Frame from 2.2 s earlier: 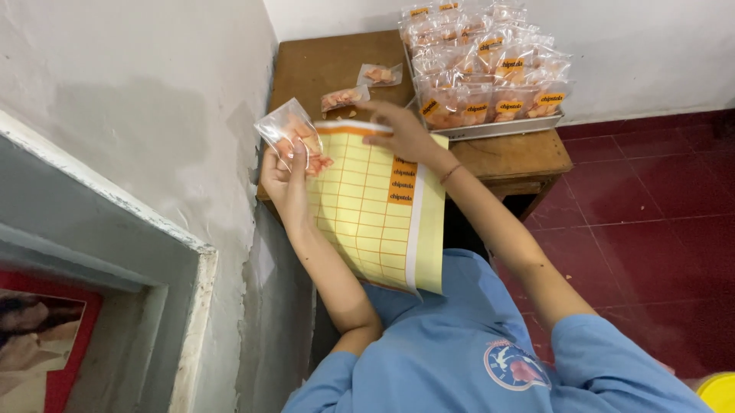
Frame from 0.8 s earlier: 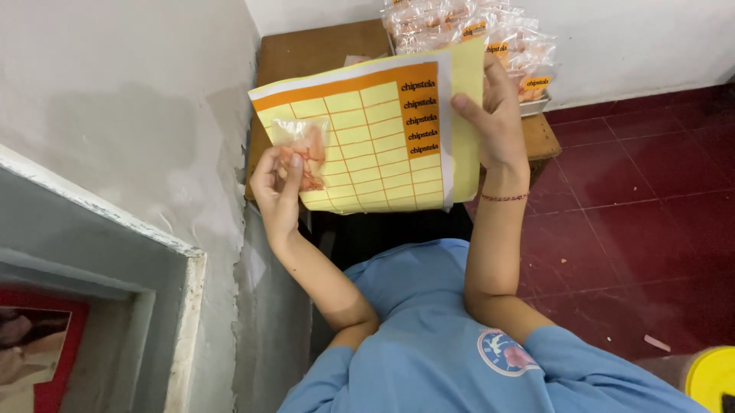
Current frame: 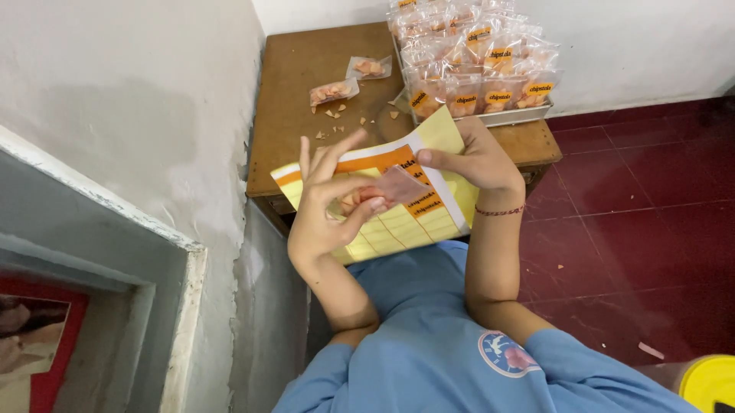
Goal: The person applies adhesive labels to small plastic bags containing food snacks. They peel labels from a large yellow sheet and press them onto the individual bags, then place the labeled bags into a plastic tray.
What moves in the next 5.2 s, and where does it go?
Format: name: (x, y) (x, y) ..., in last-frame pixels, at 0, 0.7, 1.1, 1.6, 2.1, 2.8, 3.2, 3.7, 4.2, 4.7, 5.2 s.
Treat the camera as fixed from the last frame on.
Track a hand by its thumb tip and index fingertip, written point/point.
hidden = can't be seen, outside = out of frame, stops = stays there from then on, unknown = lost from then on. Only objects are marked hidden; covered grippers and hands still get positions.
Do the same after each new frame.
yellow label sheet: (379, 201) (404, 198) (414, 192) (405, 203) (404, 208) (408, 202) (407, 203) (402, 211) stops
small clear snack bag: (388, 189) (360, 199) (342, 212) (361, 218) (369, 218) (367, 208) (367, 205) (365, 142) (371, 130) (378, 128) (371, 123)
orange chipstela label: (404, 164) (377, 171) (360, 182) (370, 191) (374, 196) (399, 175) (407, 172) (433, 120) (432, 99) (447, 112) (421, 130)
orange chipstela label: (416, 177) (389, 180) (374, 189) hidden hidden (396, 192) (395, 192) (398, 166) stops
left hand: (385, 203)/(381, 189) (347, 204)/(352, 196) (334, 220)/(346, 205) (350, 228)/(363, 208) (351, 225)/(367, 206) (351, 216)/(356, 199) (352, 213)/(356, 197) (363, 150)/(360, 143) (366, 136)/(364, 130) (375, 137)/(364, 122) (374, 130)/(371, 110)
right hand: (413, 153)/(426, 157) (384, 156)/(402, 138) (366, 209)/(362, 184) (374, 208)/(374, 200) (382, 204)/(380, 203) (412, 181)/(406, 182) (425, 167)/(422, 171) (452, 122)/(453, 117) (445, 123)/(452, 101) (443, 122)/(456, 83) (421, 137)/(435, 118)

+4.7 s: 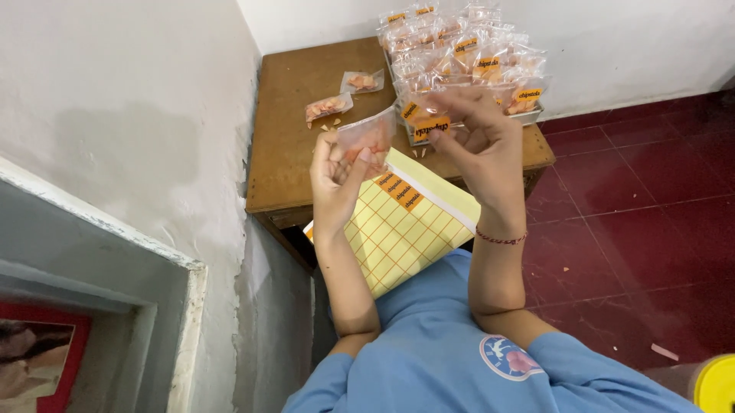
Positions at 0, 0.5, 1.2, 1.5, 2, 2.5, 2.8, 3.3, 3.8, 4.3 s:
small clear snack bag: (366, 141) (359, 137) (354, 128) (350, 125) (356, 128) (358, 130) (357, 129) (358, 131) (357, 135) (356, 139)
orange chipstela label: (431, 124) (406, 142) (380, 141) (373, 136) (364, 140) (365, 138) (364, 137) (364, 139) (361, 143) (361, 145)
left hand: (364, 150)/(353, 137) (362, 144)/(358, 124) (356, 144)/(353, 121) (350, 142)/(346, 118) (356, 149)/(353, 124) (362, 154)/(356, 125) (357, 153)/(350, 121) (361, 153)/(354, 122) (361, 153)/(352, 124) (344, 151)/(346, 130)
right hand: (427, 133)/(437, 96) (407, 149)/(418, 130) (380, 142)/(390, 134) (379, 145)/(388, 135) (366, 145)/(390, 120) (365, 143)/(387, 121) (364, 143)/(386, 122) (366, 143)/(387, 122) (364, 145)/(385, 124) (358, 149)/(382, 126)

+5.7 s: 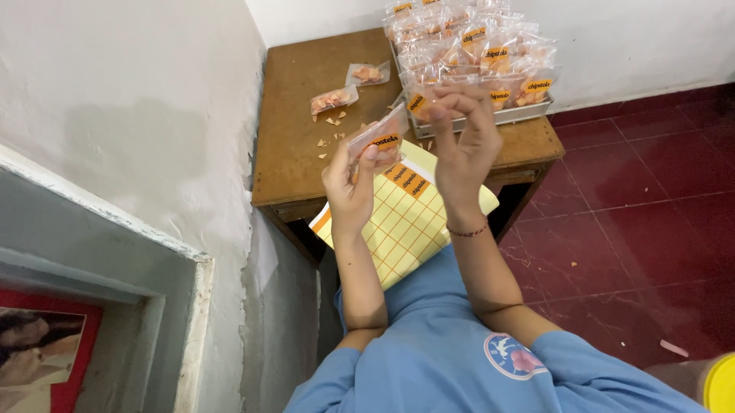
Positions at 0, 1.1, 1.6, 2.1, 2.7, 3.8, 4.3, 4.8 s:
small clear snack bag: (379, 138) (392, 140) (582, 16) (515, 18) hidden (507, 21) stops
orange chipstela label: (384, 142) (390, 130) (583, 8) (516, 15) hidden (507, 17) stops
left hand: (373, 149)/(378, 125) (364, 133)/(380, 111) (414, 157)/(424, 129) (405, 147)/(411, 123) (383, 161)/(369, 154) (372, 164)/(362, 142) (382, 176)/(369, 138) (386, 178)/(376, 141)
right hand: (435, 101)/(430, 108) (403, 144)/(394, 121) (581, 22)/(595, 13) (528, 28)/(525, 21) (461, 22)/(460, 3) (389, 190)/(390, 168) (384, 190)/(388, 177) (397, 185)/(398, 180)

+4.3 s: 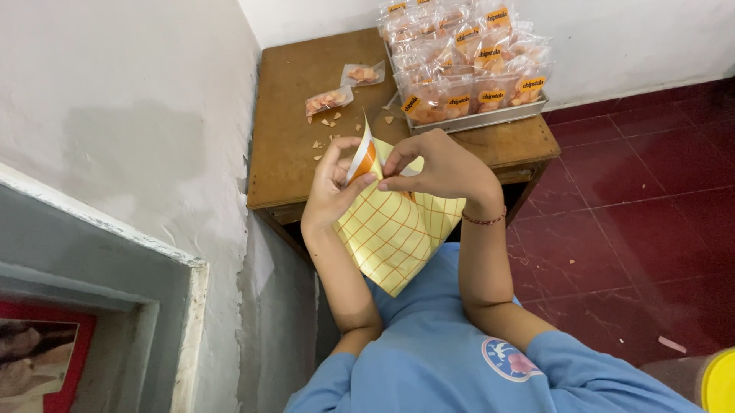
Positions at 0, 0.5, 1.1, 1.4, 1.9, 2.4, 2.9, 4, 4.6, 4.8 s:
yellow label sheet: (393, 212) (398, 210) (402, 207) (404, 204) (405, 203) (408, 221) stops
small clear snack bag: (328, 101) (328, 101) (328, 101) (328, 101) (328, 101) (328, 101) (328, 101) (315, 101) (354, 107) (339, 137)
orange chipstela label: (384, 170) (392, 176) (399, 168) (403, 163) (415, 144) (402, 115) (418, 116) hidden (438, 100) (451, 104)
left hand: (376, 176)/(362, 138) (380, 178)/(369, 141) (379, 176)/(370, 140) (378, 175)/(369, 138) (377, 171)/(369, 134) (368, 154)/(358, 129) (339, 144)/(346, 132) (344, 103)/(337, 98) (332, 102)/(313, 96) (325, 130)/(299, 114)
right hand: (377, 190)/(381, 177) (391, 186)/(391, 180) (402, 177)/(402, 172) (408, 169)/(405, 161) (415, 135)/(415, 135) (412, 136)/(412, 121) (409, 128)/(419, 87) (398, 125)/(401, 112) (441, 96)/(451, 87) (457, 103)/(465, 93)

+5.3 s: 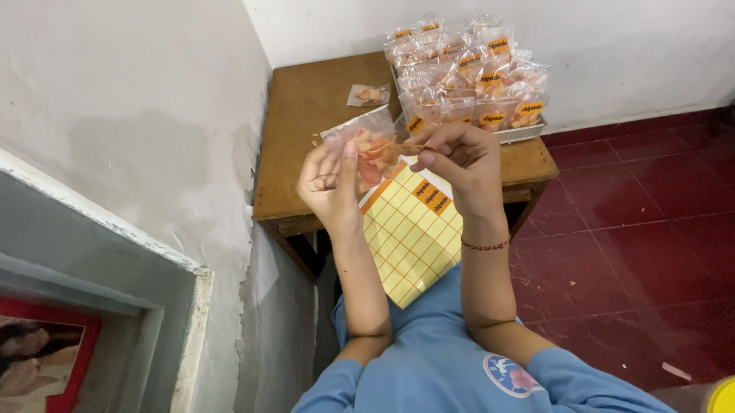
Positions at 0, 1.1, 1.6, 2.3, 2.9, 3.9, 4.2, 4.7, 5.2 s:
small clear snack bag: (365, 149) (380, 146) (379, 143) (381, 142) (380, 140) (385, 141) (385, 143) (388, 149) (392, 152)
orange chipstela label: (409, 148) (384, 150) (385, 146) (387, 144) (387, 143) (392, 143) (391, 145) (392, 148) (398, 147)
left hand: (353, 146)/(338, 134) (351, 150)/(353, 140) (350, 149)/(351, 137) (355, 152)/(355, 139) (376, 147)/(359, 141) (380, 152)/(355, 141) (378, 155)/(354, 140) (374, 153)/(354, 134) (378, 154)/(361, 134)
right hand: (417, 154)/(425, 148) (389, 152)/(398, 150) (391, 147)/(400, 147) (394, 144)/(401, 143) (395, 145)/(401, 142) (383, 137)/(395, 138) (391, 137)/(419, 116) (395, 141)/(408, 131) (409, 131)/(410, 130)

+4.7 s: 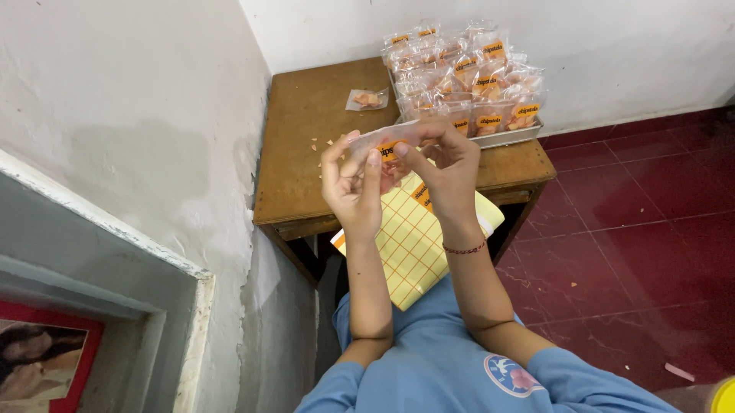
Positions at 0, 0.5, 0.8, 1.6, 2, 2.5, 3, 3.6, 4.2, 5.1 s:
left hand: (372, 157)/(352, 138) (376, 157)/(359, 138) (366, 156)/(356, 135) (361, 166)/(344, 135) (363, 168)/(345, 138) (364, 164)/(344, 135) (365, 166)/(345, 139) (363, 165)/(342, 136) (369, 160)/(343, 136) (357, 162)/(336, 140)
right hand: (392, 144)/(405, 134) (405, 135)/(407, 133) (410, 133)/(408, 132) (404, 148)/(401, 133) (403, 151)/(400, 131) (403, 150)/(400, 131) (404, 148)/(403, 133) (398, 151)/(398, 141) (398, 150)/(400, 137) (396, 153)/(393, 144)

